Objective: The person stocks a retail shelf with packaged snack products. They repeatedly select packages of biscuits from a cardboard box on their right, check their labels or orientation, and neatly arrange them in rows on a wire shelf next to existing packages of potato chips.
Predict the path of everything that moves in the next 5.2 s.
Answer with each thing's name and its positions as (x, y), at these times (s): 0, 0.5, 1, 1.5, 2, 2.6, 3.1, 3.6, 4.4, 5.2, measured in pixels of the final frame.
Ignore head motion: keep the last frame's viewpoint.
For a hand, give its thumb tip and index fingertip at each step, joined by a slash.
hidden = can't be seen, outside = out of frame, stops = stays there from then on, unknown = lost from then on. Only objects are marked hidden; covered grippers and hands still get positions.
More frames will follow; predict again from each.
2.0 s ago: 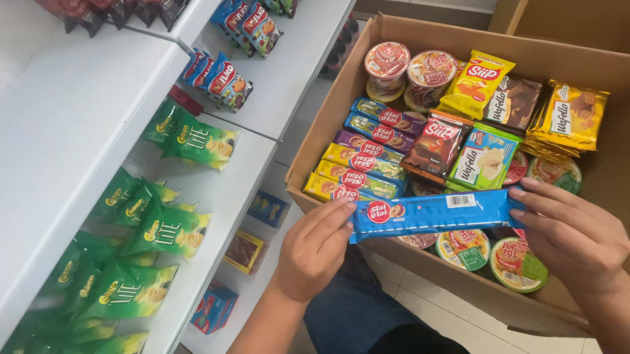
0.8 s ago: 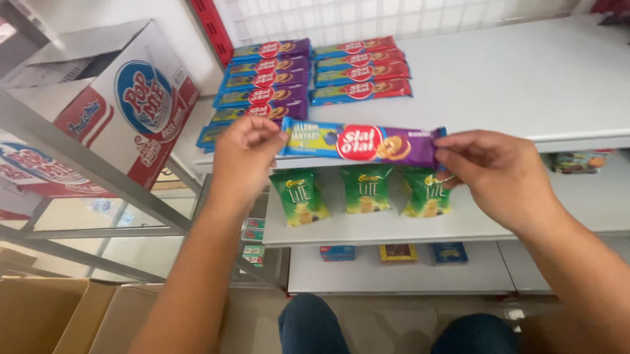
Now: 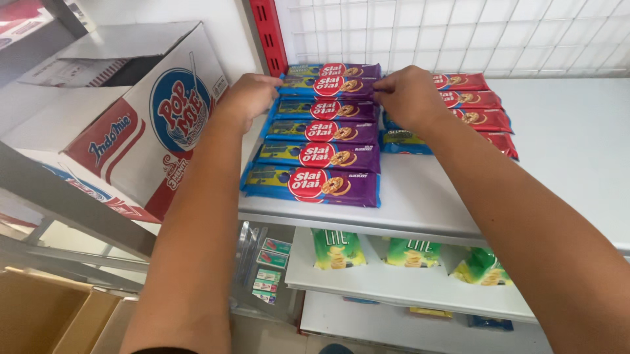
left hand: (281, 100)/(282, 82) (278, 91)/(286, 87) (279, 87)/(280, 64) outside outside outside outside outside outside outside
right hand: (379, 96)/(373, 88) (376, 94)/(373, 88) (480, 153)/(470, 134) outside outside outside outside outside outside outside

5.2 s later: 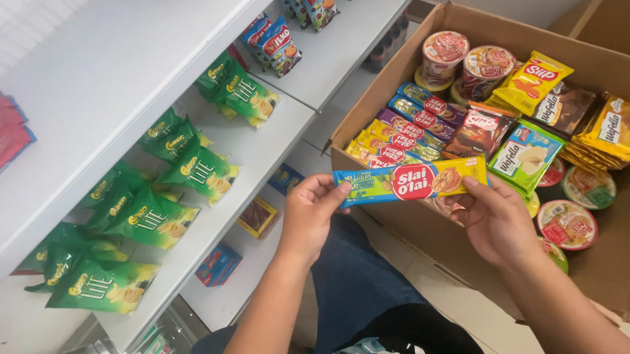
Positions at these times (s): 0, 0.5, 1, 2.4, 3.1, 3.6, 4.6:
yellow and blue Slai O'lai biscuit pack: (411, 181) (406, 182) (412, 212) (24, 186) (2, 187) outside outside
left hand: (348, 185)/(346, 183) (338, 197)/(336, 185) (330, 235)/(323, 237) outside outside outside (300, 309)/(293, 299)
right hand: (466, 182)/(457, 174) (470, 185)/(476, 177) (502, 206)/(511, 224) (73, 153)/(64, 143) (52, 148)/(45, 138) (170, 178)/(152, 156) (415, 271)/(403, 252)

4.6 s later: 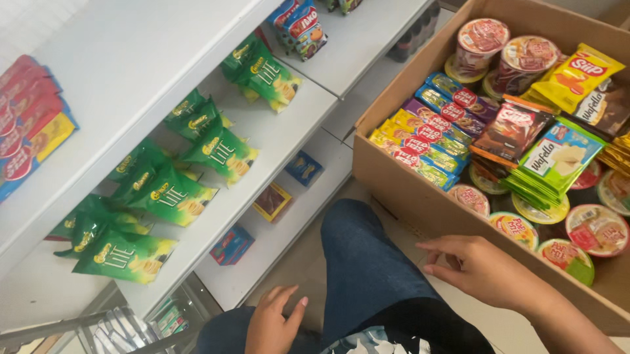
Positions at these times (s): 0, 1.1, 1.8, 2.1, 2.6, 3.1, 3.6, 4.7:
yellow and blue Slai O'lai biscuit pack: (415, 144) (426, 141) (451, 134) (482, 141) (455, 167) (448, 166) (512, 166) (258, 214)
left hand: (306, 297)/(300, 286) (319, 282)/(311, 269) (425, 210)/(413, 190) (456, 186)/(449, 168) (388, 175)/(387, 158) (380, 170)/(374, 166) (404, 189)/(399, 183) (200, 262)/(191, 239)
right hand: (426, 270)/(414, 249) (428, 191)/(439, 185) (470, 178)/(468, 162) (461, 215)/(469, 184) (515, 175)/(513, 158) (514, 177)/(517, 168) (598, 195)/(596, 192) (359, 195)/(345, 171)

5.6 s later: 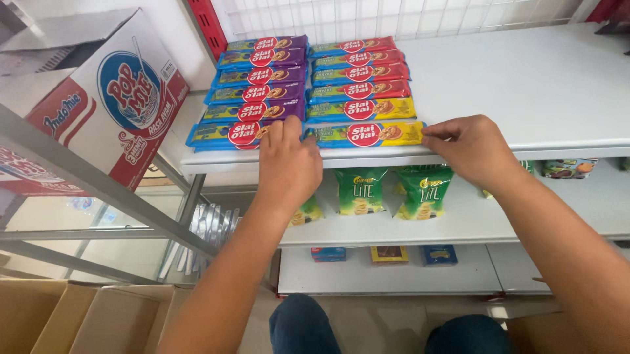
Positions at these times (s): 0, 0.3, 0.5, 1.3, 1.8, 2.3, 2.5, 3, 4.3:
left hand: (313, 148)/(307, 147) (324, 154)/(320, 145) (323, 154)/(318, 140) (326, 216)/(322, 201) (367, 342)/(362, 340) outside/(399, 350) outside outside outside
right hand: (430, 145)/(427, 135) (419, 149)/(421, 135) (420, 145)/(419, 132) (481, 227)/(475, 204) outside outside outside outside outside

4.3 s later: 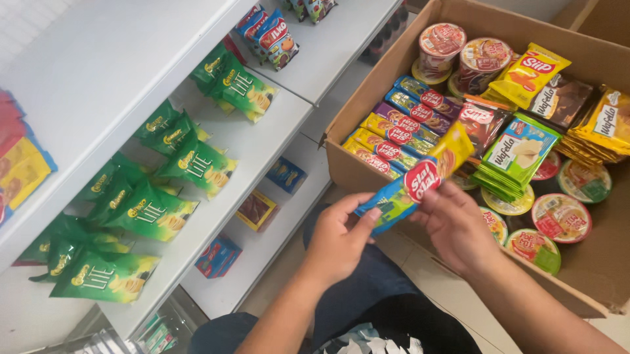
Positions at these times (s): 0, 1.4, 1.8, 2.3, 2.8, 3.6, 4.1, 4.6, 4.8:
yellow and blue Slai O'lai biscuit pack: (421, 180) (395, 205) (372, 204) (207, 221) (31, 209) (4, 174) outside stops
left hand: (378, 212)/(379, 198) (325, 231)/(310, 225) (301, 227)/(291, 211) (133, 280)/(132, 272) outside outside outside (100, 330)/(108, 324) (225, 315)/(225, 309)
right hand: (426, 193)/(419, 184) (480, 205)/(486, 209) (449, 198)/(456, 186) (291, 201)/(282, 181) (97, 169)/(90, 157) (36, 137)/(41, 130) (19, 138)/(36, 127) (299, 217)/(286, 197) (357, 252)/(347, 236)

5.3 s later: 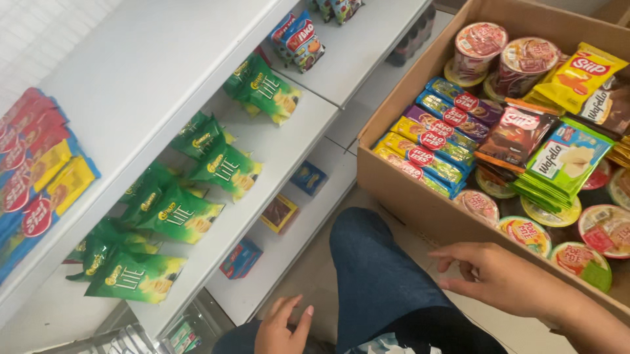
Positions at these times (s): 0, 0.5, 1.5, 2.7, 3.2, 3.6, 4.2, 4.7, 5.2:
yellow and blue Slai O'lai biscuit pack: (432, 141) (432, 141) (431, 131) (499, 167) (495, 177) (489, 179) (519, 184) (500, 183) (377, 180)
left hand: (311, 307)/(305, 298) (303, 299)/(297, 295) (313, 306)/(305, 298) (435, 166)/(431, 165) (427, 174)/(425, 171) (422, 173)/(418, 173) (440, 198)/(433, 186) (430, 171)/(420, 164) (315, 211)/(307, 190)
right hand: (441, 282)/(426, 258) (466, 174)/(461, 167) (419, 130)/(428, 124) (578, 179)/(583, 173) (579, 189)/(585, 188) (569, 191)/(573, 186) (628, 221)/(617, 210) (589, 202)/(593, 186) (459, 182)/(453, 161)

